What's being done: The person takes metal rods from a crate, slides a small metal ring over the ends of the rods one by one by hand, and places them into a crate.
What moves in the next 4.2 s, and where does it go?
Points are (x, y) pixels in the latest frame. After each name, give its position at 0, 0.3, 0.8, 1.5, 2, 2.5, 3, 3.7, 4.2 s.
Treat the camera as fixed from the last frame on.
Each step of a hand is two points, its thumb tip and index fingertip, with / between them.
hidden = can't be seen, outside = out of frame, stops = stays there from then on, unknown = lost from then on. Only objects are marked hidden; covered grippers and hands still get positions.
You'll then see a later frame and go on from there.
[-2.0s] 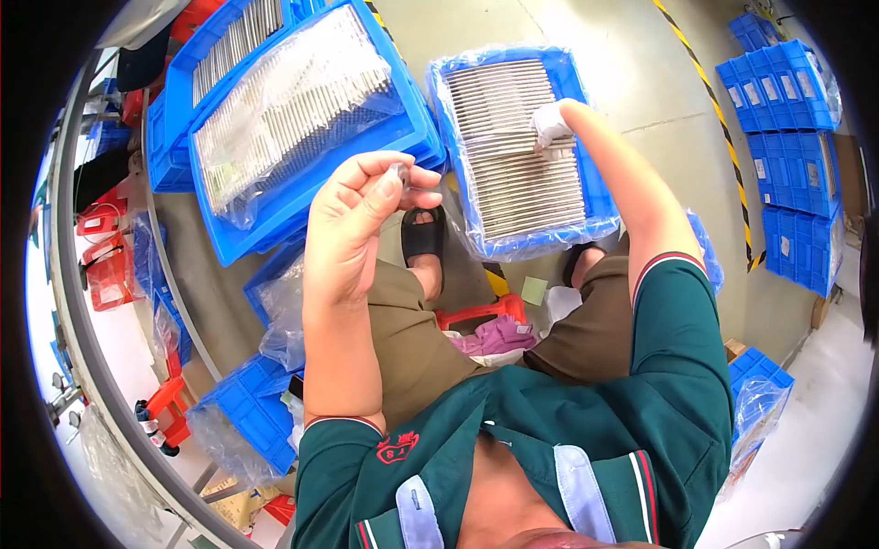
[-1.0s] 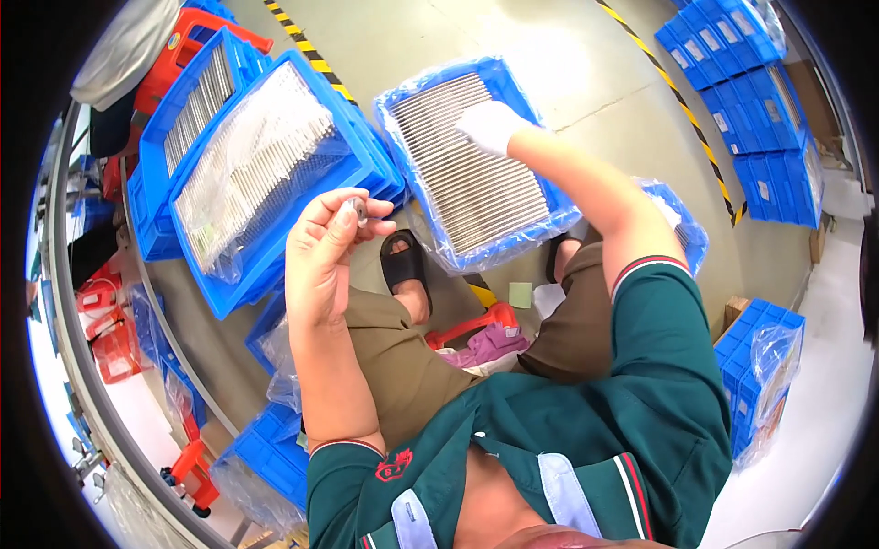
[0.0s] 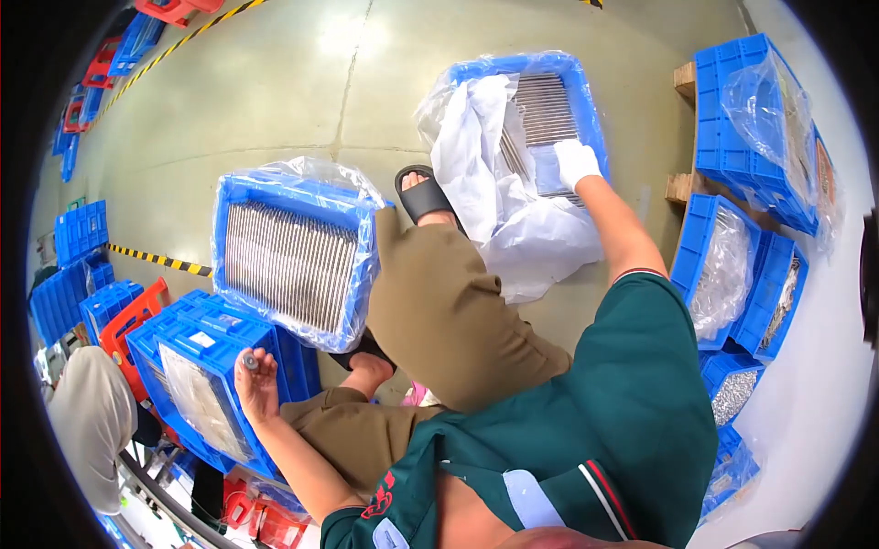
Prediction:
small metal ring: (251, 362) (249, 375) (254, 363) (245, 369) (226, 372) (236, 360) (228, 400) hidden hidden
bunch of metal rods: (551, 133) (548, 137) (546, 160) (575, 146) (564, 143) (262, 206) (232, 373) (213, 283) (223, 294)
left hand: (239, 366)/(246, 349) (238, 377)/(246, 363) (244, 366)/(252, 353) (234, 373)/(242, 356) (214, 379)/(220, 358) (225, 366)/(233, 353) (214, 401)/(231, 397) (228, 385)/(249, 392) (275, 315)/(303, 321)
right hand: (563, 155)/(562, 151) (550, 136)/(549, 130) (551, 160)/(552, 157) (589, 141)/(592, 141) (573, 157)/(585, 158) (312, 211)/(337, 212) (260, 355)/(271, 343) (241, 296)/(246, 297) (247, 309)/(243, 305)

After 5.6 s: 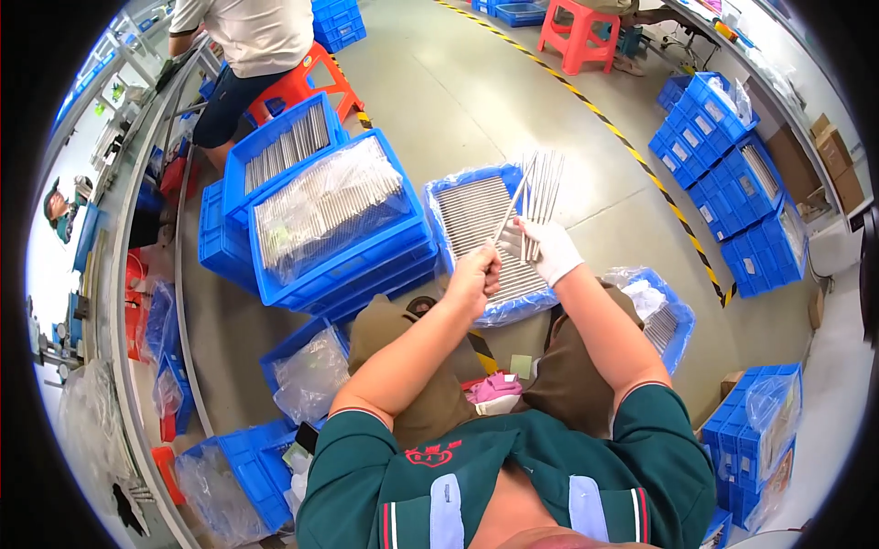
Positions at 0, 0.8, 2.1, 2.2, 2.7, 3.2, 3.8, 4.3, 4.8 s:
small metal ring: hidden (423, 232) (441, 234) (440, 237) (430, 232) (430, 233) (436, 232) (435, 242) (431, 239)
bunch of metal rods: (538, 203) (505, 214) (486, 227) (487, 228) (487, 236) (488, 238) (487, 247) (481, 251) (480, 266)
left hand: (490, 244)/(493, 261) (415, 216)/(433, 217) (437, 225)/(445, 229) (434, 227)/(440, 233) (425, 228)/(434, 229) (433, 240)/(438, 231) (430, 227)/(437, 227) (433, 242)/(437, 233) (428, 236)/(434, 239)
right hand: (523, 220)/(514, 218) (526, 250)/(522, 248) (513, 253)/(515, 249) (516, 256)/(517, 253) (519, 264)/(527, 273) (520, 264)/(526, 274) (519, 264)/(526, 277) (511, 266)/(517, 278) (512, 273)/(518, 284)

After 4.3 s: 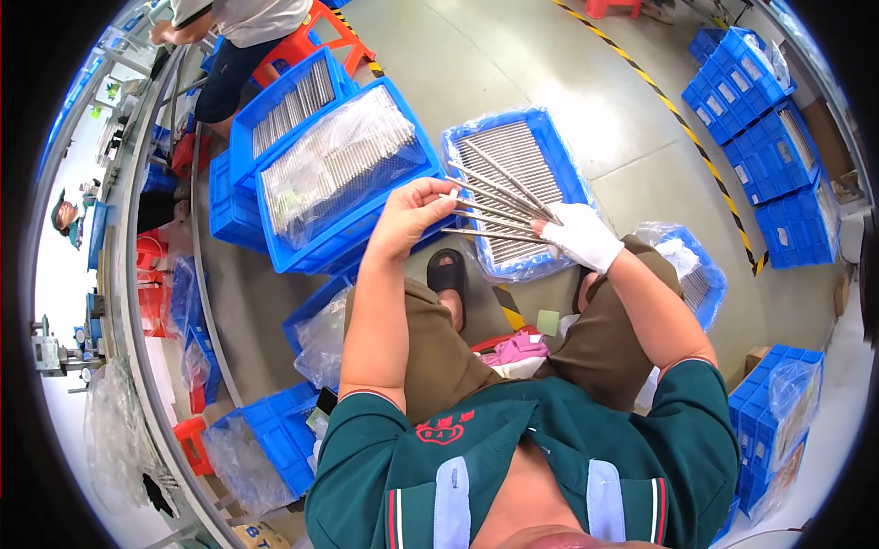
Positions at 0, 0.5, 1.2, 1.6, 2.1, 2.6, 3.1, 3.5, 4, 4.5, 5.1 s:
small metal ring: (450, 196) (446, 193) (441, 190) (442, 190) (446, 190) (462, 201) (447, 195) (447, 199) (444, 193) (458, 181) (401, 176)
bunch of metal rods: (503, 205) (502, 221) (496, 233) (498, 231) (494, 245) (497, 261) (497, 254) (497, 256) (499, 254) (499, 245) (525, 169)
left hand: (448, 196)/(452, 186) (442, 191)/(449, 193) (438, 187)/(445, 189) (447, 195)/(453, 190) (444, 188)/(453, 190) (456, 199)/(464, 199) (447, 194)/(455, 190) (447, 197)/(454, 195) (437, 194)/(448, 192) (435, 176)/(458, 178) (389, 174)/(412, 168)
right hand: (536, 222)/(543, 234) (537, 230)/(544, 241) (532, 241)/(545, 254) (533, 242)/(541, 251) (530, 253)/(546, 266) (531, 265)/(547, 275) (534, 264)/(541, 266) (535, 261)/(550, 270) (536, 262)/(549, 271) (532, 279)/(537, 264) (550, 181)/(560, 171)

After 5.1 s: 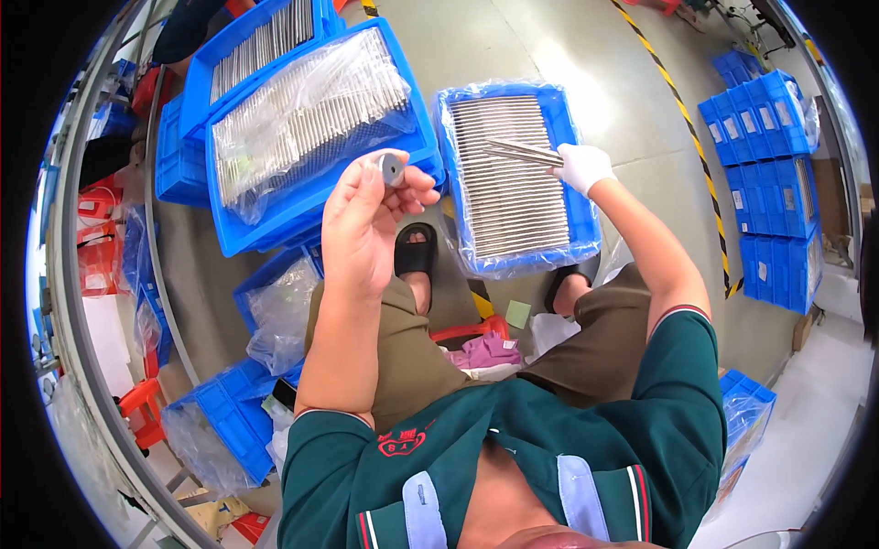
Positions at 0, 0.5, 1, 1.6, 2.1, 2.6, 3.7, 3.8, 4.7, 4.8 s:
small metal ring: (390, 169) (401, 184) (405, 194) (427, 193) (488, 196) (471, 219) (463, 213) (467, 215) (499, 191) (517, 190)
bunch of metal rods: (527, 154) (488, 142) (493, 130) (501, 133) hidden hidden hidden hidden hidden hidden
bunch of metal rods: hidden hidden hidden hidden (665, 314) (650, 309) (628, 317) (634, 316) (661, 302) (675, 281)
left hand: (373, 166)/(405, 157) (380, 172)/(414, 173) (382, 181)/(419, 184) (411, 179)/(440, 183) (484, 183)/(494, 187) (475, 207)/(472, 216) (466, 203)/(463, 212) (472, 205)/(470, 212) (498, 179)/(508, 185) (511, 180)/(522, 187)
right hand: (551, 171)/(564, 162) (511, 157)/(519, 138) (499, 136)/(501, 128) (543, 145)/(543, 134) (674, 342)/(681, 337) (639, 323)/(640, 318) (623, 332)/(621, 333) (631, 338)/(629, 337) (657, 326)/(652, 335) (670, 309)/(662, 318)

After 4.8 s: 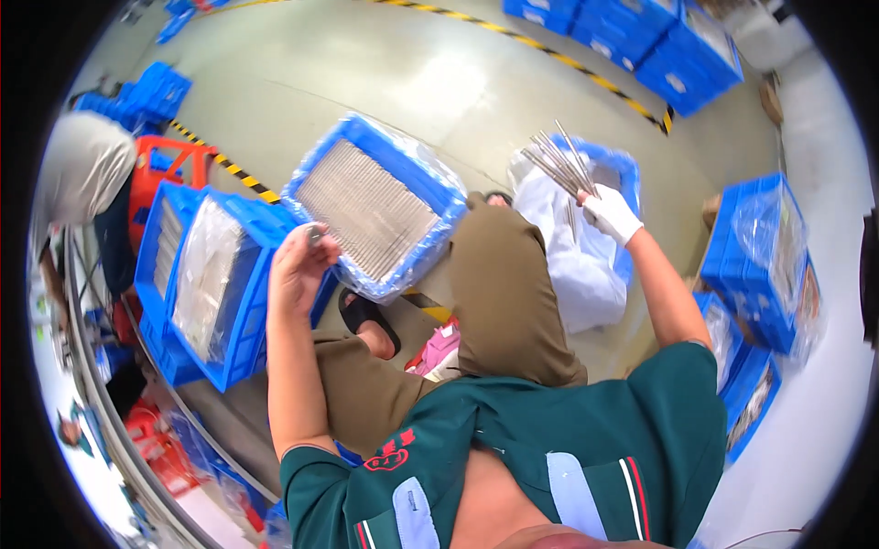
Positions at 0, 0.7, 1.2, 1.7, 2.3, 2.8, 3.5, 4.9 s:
small metal ring: (313, 235) hidden hidden hidden hidden (258, 249) (288, 263) (279, 276)
bunch of metal rods: (563, 167) (337, 234) (357, 229) (368, 160) (339, 130) (322, 211) (329, 220) (335, 245)
left hand: (298, 235)/(320, 228) (276, 256)/(283, 256) (243, 276)/(255, 290) (319, 231)/(336, 244) (343, 230)/(352, 249) (251, 251)/(266, 246) (275, 263)/(286, 257) (275, 276)/(280, 269)
right hand: (576, 195)/(581, 207) (356, 249)/(367, 248) (383, 236)/(392, 238) (348, 186)/(345, 190) (343, 188)/(341, 189) (352, 231)/(358, 232) (359, 233)/(360, 223) (359, 250)/(379, 247)

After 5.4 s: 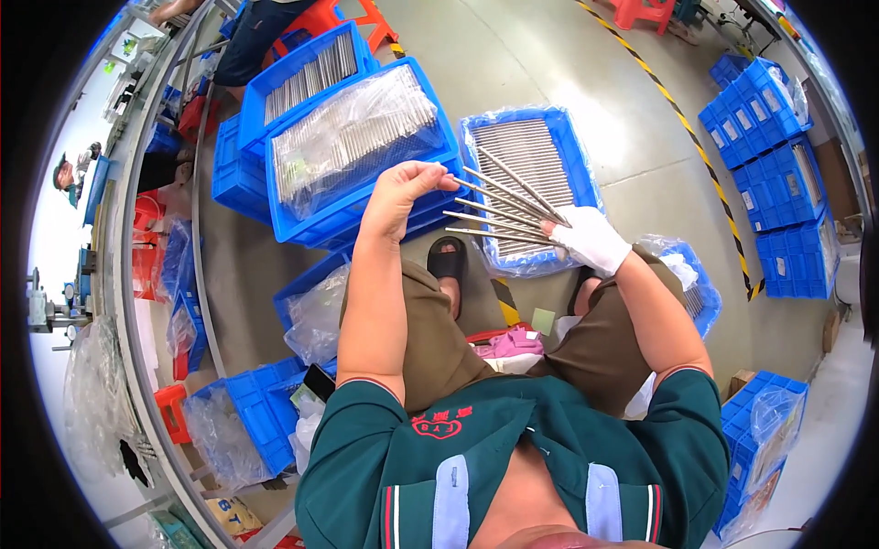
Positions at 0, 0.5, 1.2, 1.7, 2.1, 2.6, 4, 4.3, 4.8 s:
small metal ring: (445, 173) (467, 189) (461, 185) (459, 180) (462, 185) (431, 166) (417, 178) (419, 180) (422, 188)
bunch of metal rods: (505, 206) (506, 216) (505, 229) (498, 239) (499, 245) (508, 200) (507, 145) (500, 144) (499, 142)
left hand: (444, 172)/(448, 174) (466, 185)/(469, 182) (459, 180)/(463, 182) (453, 169)/(462, 174) (465, 186)/(471, 182) (417, 153)/(438, 158) (400, 167)/(426, 173) (401, 170)/(428, 178) (402, 174)/(431, 187)
right hand: (544, 223)/(551, 236) (541, 227)/(545, 238) (540, 237)/(552, 251) (536, 247)/(552, 262) (536, 253)/(550, 266) (548, 241)/(550, 239) (523, 160)/(533, 147) (513, 152)/(517, 136) (508, 139)/(512, 135)

